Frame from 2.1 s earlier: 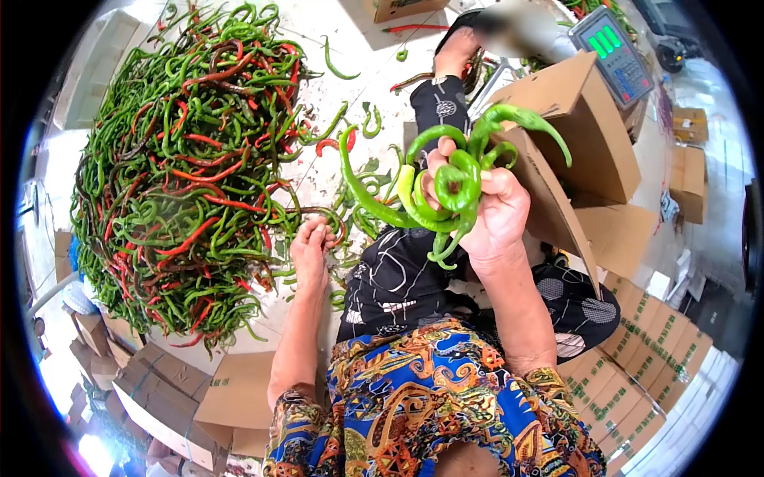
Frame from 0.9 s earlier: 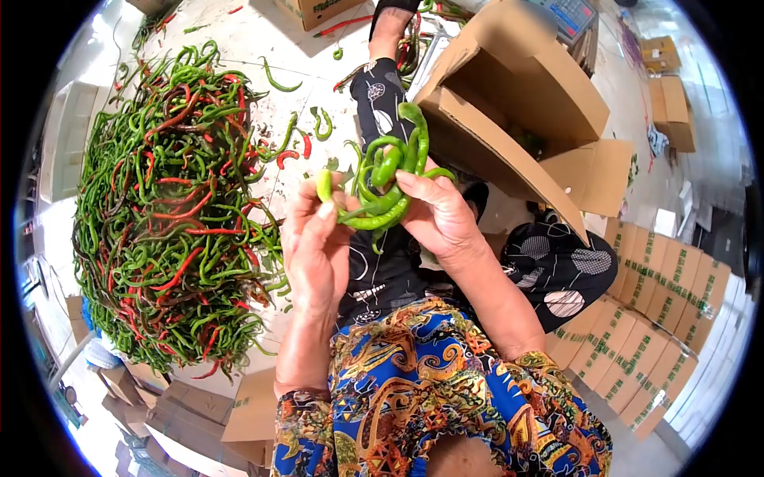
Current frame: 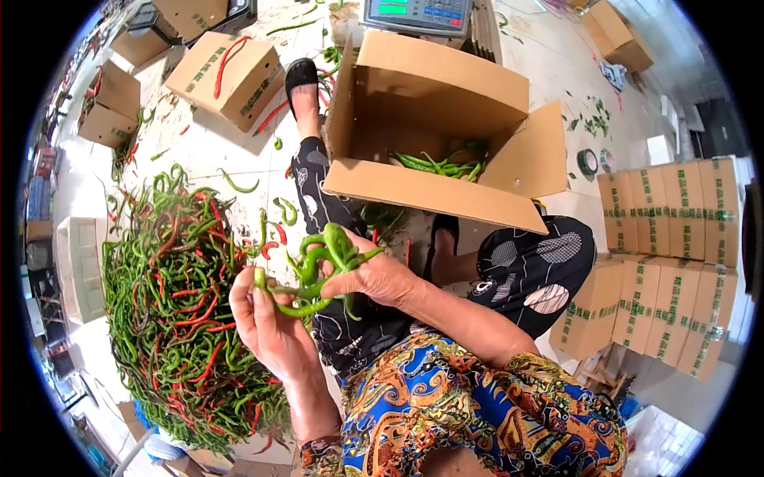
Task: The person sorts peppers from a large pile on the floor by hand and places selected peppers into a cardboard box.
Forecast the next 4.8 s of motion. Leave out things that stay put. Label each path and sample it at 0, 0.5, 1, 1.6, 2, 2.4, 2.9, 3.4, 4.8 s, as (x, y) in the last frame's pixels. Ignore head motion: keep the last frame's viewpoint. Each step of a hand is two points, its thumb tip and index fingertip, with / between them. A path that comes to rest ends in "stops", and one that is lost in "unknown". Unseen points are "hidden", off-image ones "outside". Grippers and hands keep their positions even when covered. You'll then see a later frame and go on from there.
bunch of curly green peppers: (322, 268) (357, 264) (412, 278) (432, 273) (432, 270) (415, 258) (407, 256) (416, 263) (504, 165)
pale green pepper: (263, 283) (284, 247) (237, 220) (383, 174) (383, 174) hidden hidden hidden hidden
left hand: (255, 291)/(246, 269) (277, 262)/(272, 238) (224, 225)/(224, 211) (363, 221)/(358, 210) (388, 251)/(386, 245) (406, 292)/(403, 279) (397, 306)/(403, 299) (397, 301)/(396, 294) (369, 308)/(375, 301)
right hand: (322, 296)/(311, 242) (356, 275)/(341, 247) (414, 273)/(402, 264) (434, 268)/(430, 266) (434, 261)/(433, 255) (430, 265)/(413, 247) (418, 258)/(401, 241) (413, 278)/(410, 257) (525, 140)/(506, 118)

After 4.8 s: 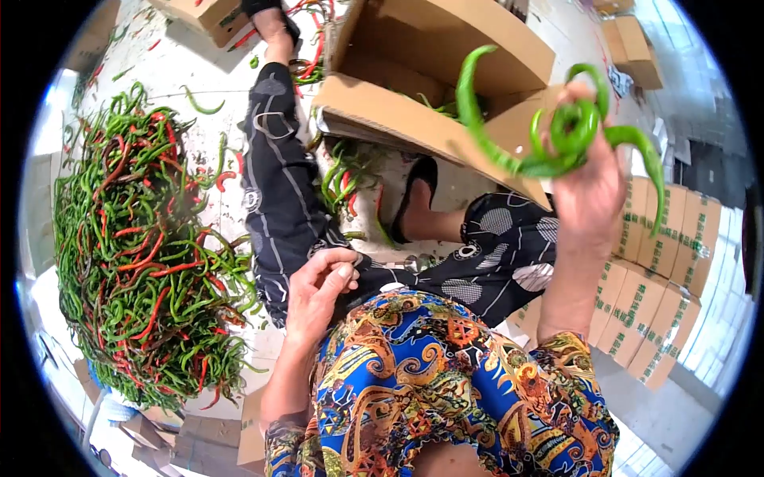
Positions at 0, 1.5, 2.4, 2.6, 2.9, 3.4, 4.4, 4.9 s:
long brown pepper: hidden (256, 228) (287, 168) (305, 142) (323, 141) (307, 152) (304, 157) (301, 152)
left hand: (348, 266)/(354, 256) (225, 236)/(221, 228) (240, 264)/(238, 261) (236, 255)/(233, 252) (226, 225)/(213, 225) (266, 255)/(254, 251) (238, 269)/(241, 267) (261, 263)/(251, 263)
right hand: (603, 115)/(583, 83) (239, 182)/(236, 178) (232, 159)/(225, 164) (230, 164)/(229, 167) (242, 154)/(234, 158) (232, 153)/(224, 157) (233, 172)/(231, 170) (235, 176)/(233, 174)

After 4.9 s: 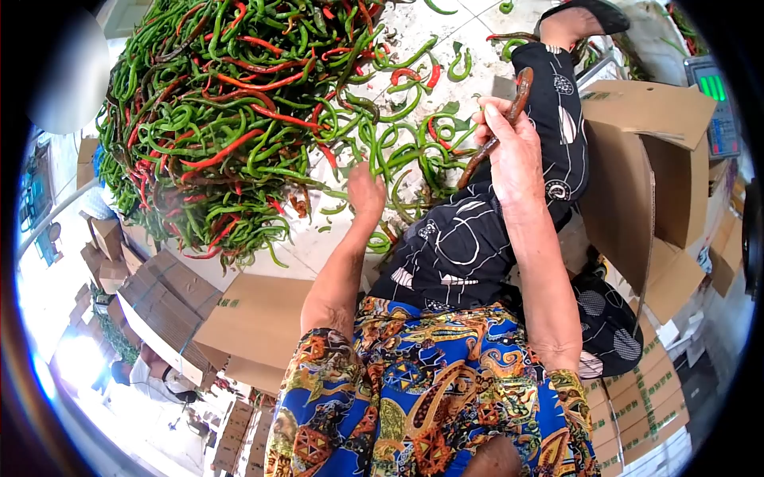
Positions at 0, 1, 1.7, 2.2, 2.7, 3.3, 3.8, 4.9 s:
long brown pepper: (505, 123) (479, 119) (599, 126) (553, 135) (432, 142) (496, 118) (546, 152) (597, 177)
straight yellow-green pepper: (356, 153) (354, 146) (558, 70) (517, 40) (513, 24) stops
long bright green pepper: (377, 161) (353, 204) (334, 211) (324, 236) (291, 246) (501, 255) hidden hidden
long red pepper: hidden (403, 155) (403, 155) (403, 155) (418, 192) (497, 159) (566, 207) (605, 131)
left hand: (379, 175)/(369, 168) (345, 188)/(372, 185) (295, 177)/(332, 159) (260, 194)/(294, 170) (169, 194)/(200, 133) (404, 84)/(508, 36) (597, 105)/(580, 57) (395, 195)/(383, 190)
right hand: (490, 108)/(483, 102) (478, 117)/(465, 110) (622, 79)/(626, 79) (557, 84)/(553, 72) (429, 172)/(400, 164) (525, 146)/(487, 131) (601, 200)/(566, 185) (617, 159)/(594, 164)

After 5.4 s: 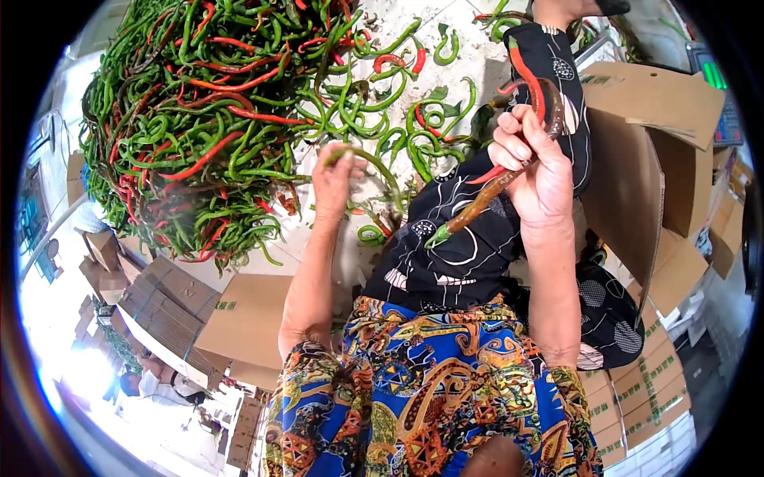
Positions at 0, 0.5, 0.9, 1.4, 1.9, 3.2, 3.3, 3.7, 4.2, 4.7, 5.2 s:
long brown pepper: (535, 155) (472, 143) (596, 182) (591, 186) (588, 177) (583, 167) (583, 167) (582, 163) (582, 166) (581, 161) (579, 157)
long red pepper: (536, 107) (454, 94) (587, 134) (575, 145) (575, 141) (569, 135) (569, 135) (570, 133) (572, 129) stops
curved green pepper with reddish tip: (376, 165) (432, 100) (581, 158) (571, 180) (567, 172) (560, 166) (559, 165) (560, 164) stops
handful of green peppers: hidden hidden hidden (415, 159) (412, 139) (383, 175) (391, 163) (413, 152) (386, 100) (397, 147) (331, 115)
left hand: (350, 155)/(351, 148) (379, 72)/(393, 58) (382, 149)/(378, 138) (406, 160)/(403, 158) (421, 142)/(412, 131) (376, 170)/(381, 162) (391, 154)/(385, 150) (400, 146)/(399, 137) (373, 130)/(376, 115) (390, 159)/(396, 142) (325, 116)/(320, 117)
right hand: (533, 117)/(522, 116) (437, 116)/(429, 108) (605, 182)/(580, 176) (574, 213)/(559, 200) (570, 206)/(551, 188) (563, 200)/(543, 178) (562, 200)/(542, 177) (563, 199)/(540, 178) (562, 196)/(538, 176) (560, 195)/(537, 173) (558, 192)/(534, 171)

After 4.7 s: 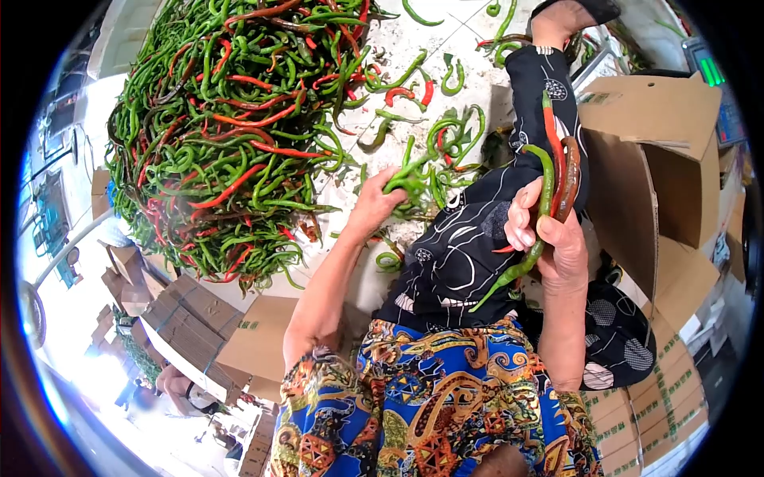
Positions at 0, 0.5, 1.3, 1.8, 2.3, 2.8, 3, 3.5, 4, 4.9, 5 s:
long brown pepper: (569, 188) (567, 185) (567, 197) (562, 197) (587, 220) (611, 245) (589, 220) (594, 184) (588, 186) (558, 210) (555, 213)
long red pepper: (557, 155) (556, 153) (561, 169) (565, 165) (583, 188) (601, 215) (574, 189) (582, 155) (577, 156) (574, 133) (576, 125)
curved green pepper with reddish tip: (548, 191) (545, 188) (545, 205) (539, 265) (544, 280) (584, 249) (563, 226) (571, 184) (565, 182) (513, 282) (519, 275)
handful of green peppers: (408, 179) (348, 147) (353, 182) (403, 158) (703, 225) (677, 228) stops
curled dark olive pepper: (377, 135) (377, 135) (377, 135) (377, 135) (377, 135) (377, 135) (377, 135) (439, 109) (490, 118) (734, 282) hidden
left hand: (401, 191)/(407, 175) (342, 149)/(337, 149) (333, 177)/(356, 142) (400, 175)/(430, 115) (707, 212)/(720, 156) (398, 133)/(396, 123) (410, 144)/(398, 133) (426, 137)/(418, 130) (450, 158)/(449, 145) (658, 226)/(655, 208) (634, 217)/(639, 199)
right hand: (547, 224)/(528, 203) (545, 221)/(526, 201) (546, 224)/(527, 200) (537, 224)/(524, 207) (552, 230)/(537, 208) (578, 287)/(570, 271) (559, 257)/(551, 248) (575, 218)/(558, 208) (567, 216)/(553, 205) (589, 228)/(556, 175) (582, 228)/(550, 184)

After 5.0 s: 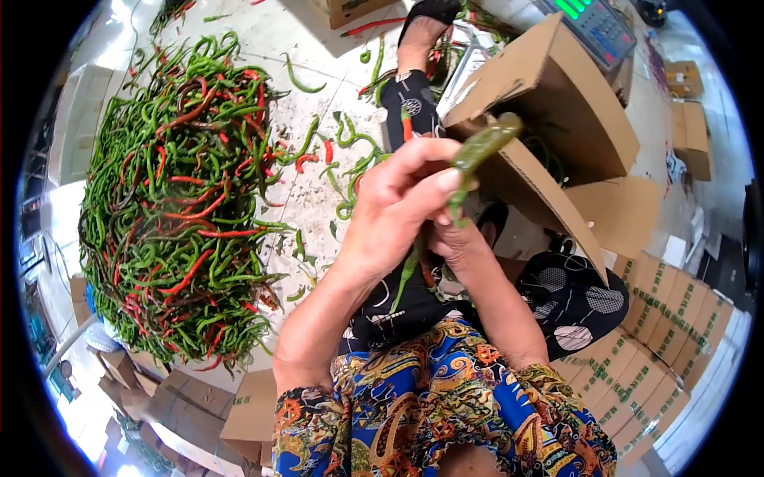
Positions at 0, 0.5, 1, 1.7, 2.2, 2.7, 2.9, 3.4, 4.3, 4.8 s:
long brown pepper: (417, 206) (410, 222) (325, 225) (296, 294) (301, 275) (275, 289) (187, 340) (260, 446) hidden hidden
long red pepper: (408, 129) (413, 158) (330, 183) (277, 280) (286, 264) (265, 298) (187, 348) hidden hidden hidden
curved green pepper with reddish tip: (408, 268) (394, 172) (310, 230) (268, 301) (281, 307) (261, 302) (185, 359) (299, 450) hidden hidden
curled dark olive pepper: (483, 145) (376, 199) (293, 267) (263, 328) (280, 336) (262, 337) (198, 385) hidden hidden hidden
left hand: (453, 172)/(463, 155) (391, 232)/(379, 204) (343, 270)/(330, 243) (292, 318)/(276, 283) (315, 322)/(308, 295) (289, 322)/(294, 305) (209, 368)/(209, 351) (271, 459)/(273, 453) (320, 173)/(314, 152) (349, 218)/(346, 210)
right hand: (443, 206)/(412, 186) (395, 183)/(364, 168) (311, 271)/(300, 241) (276, 274)/(268, 288) (279, 285)/(268, 271) (329, 246)/(313, 206) (293, 288)/(277, 247) (330, 270)/(321, 257) (427, 267)/(433, 265) (420, 205)/(399, 214)

